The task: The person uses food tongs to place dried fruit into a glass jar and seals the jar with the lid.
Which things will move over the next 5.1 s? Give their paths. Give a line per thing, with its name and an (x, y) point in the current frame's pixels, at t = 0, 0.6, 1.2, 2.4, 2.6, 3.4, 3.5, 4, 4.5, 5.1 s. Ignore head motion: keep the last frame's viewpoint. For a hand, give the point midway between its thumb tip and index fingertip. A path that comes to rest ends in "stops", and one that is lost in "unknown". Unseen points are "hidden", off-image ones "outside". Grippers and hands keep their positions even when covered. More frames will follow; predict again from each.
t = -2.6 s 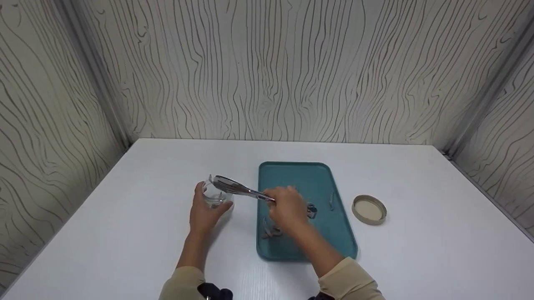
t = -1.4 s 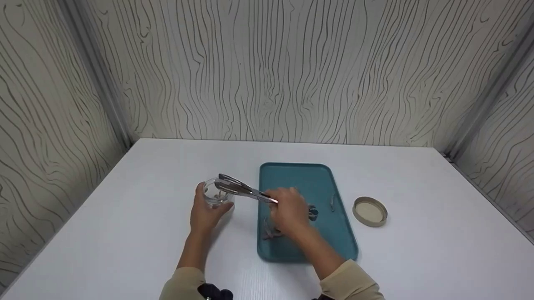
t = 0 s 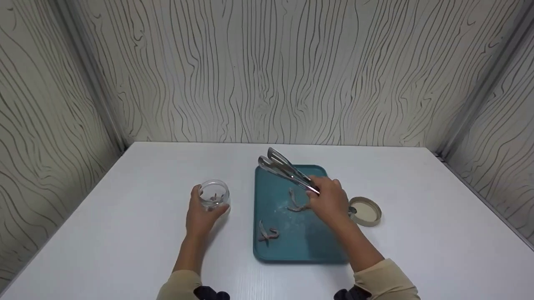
metal food tongs: (304, 181) (322, 193) (322, 203) (326, 197) (326, 195) (327, 185) (325, 183) (307, 172) (286, 169) (262, 175)
dried fruit strip: (293, 198) (293, 198) (293, 198) (297, 193) (297, 191) (294, 177) (293, 173) (272, 161) (251, 162) (230, 169)
right hand: (314, 191) (333, 204) (335, 213) (337, 208) (337, 207) (337, 195) (335, 192) (316, 182) (294, 180) (271, 185)

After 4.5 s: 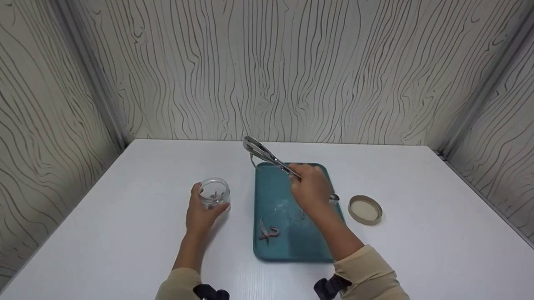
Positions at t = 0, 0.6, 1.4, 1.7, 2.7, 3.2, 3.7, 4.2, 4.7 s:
metal food tongs: (286, 167) (263, 173) (242, 187) (243, 193) (247, 197) (248, 194) (253, 190) (259, 185) (280, 180)
dried fruit strip: (252, 160) (230, 167) (213, 183) (214, 189) hidden hidden hidden hidden hidden
right hand: (295, 178) (272, 184) (253, 200) (254, 205) (258, 208) (259, 205) (263, 200) (270, 195) (290, 191)

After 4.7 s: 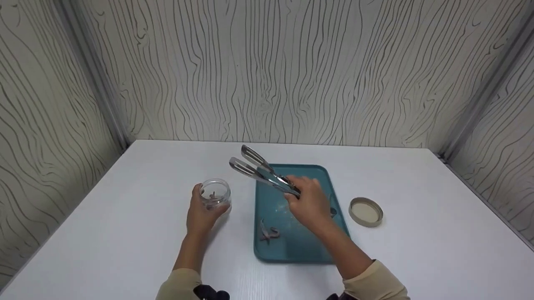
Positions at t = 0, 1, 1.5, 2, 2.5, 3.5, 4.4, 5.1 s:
metal food tongs: (280, 182) (344, 197) (353, 213) (350, 220) (351, 221) (347, 220) stops
right hand: (291, 193) (355, 208) (362, 224) (359, 229) (359, 229) (355, 229) stops

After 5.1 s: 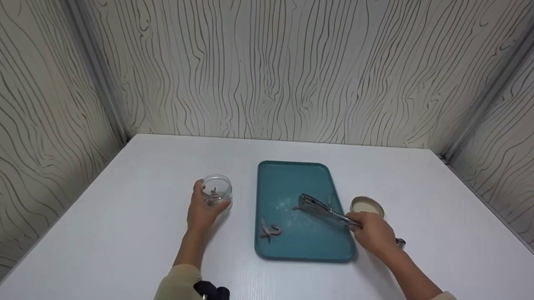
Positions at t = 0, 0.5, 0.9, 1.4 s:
metal food tongs: (346, 219) (352, 209) (355, 192) (348, 175)
dried fruit strip: (300, 208) (306, 193) (308, 176) (299, 157)
right hand: (353, 230) (360, 220) (366, 204) (360, 186)

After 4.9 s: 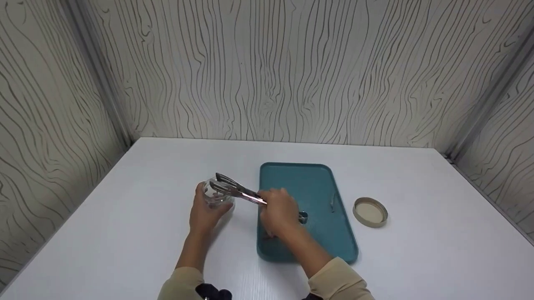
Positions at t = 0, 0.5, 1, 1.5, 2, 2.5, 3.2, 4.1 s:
metal food tongs: (255, 197) (256, 193) (260, 188) (277, 183) (305, 181) (338, 190) (367, 212) (365, 218)
right hand: (266, 207) (268, 201) (272, 198) (286, 194) (315, 191) (348, 200) (376, 221) (377, 229)

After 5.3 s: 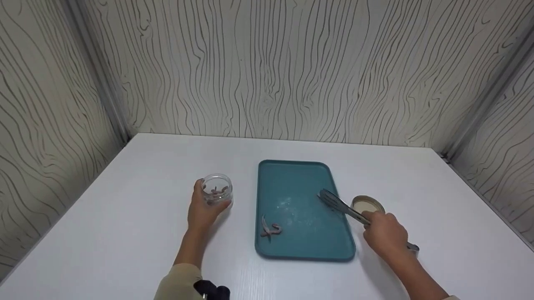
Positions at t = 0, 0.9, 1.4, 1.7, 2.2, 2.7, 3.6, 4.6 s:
metal food tongs: (361, 217) (365, 201) (353, 180) (341, 172) (308, 166) (277, 174) (254, 192) (253, 197)
dried fruit strip: (330, 199) (324, 178) (311, 156) (300, 147) (271, 144) (237, 152) (218, 174) (217, 181)
right hand: (371, 229) (374, 212) (364, 191) (349, 183) (317, 177) (285, 184) (263, 202) (263, 208)

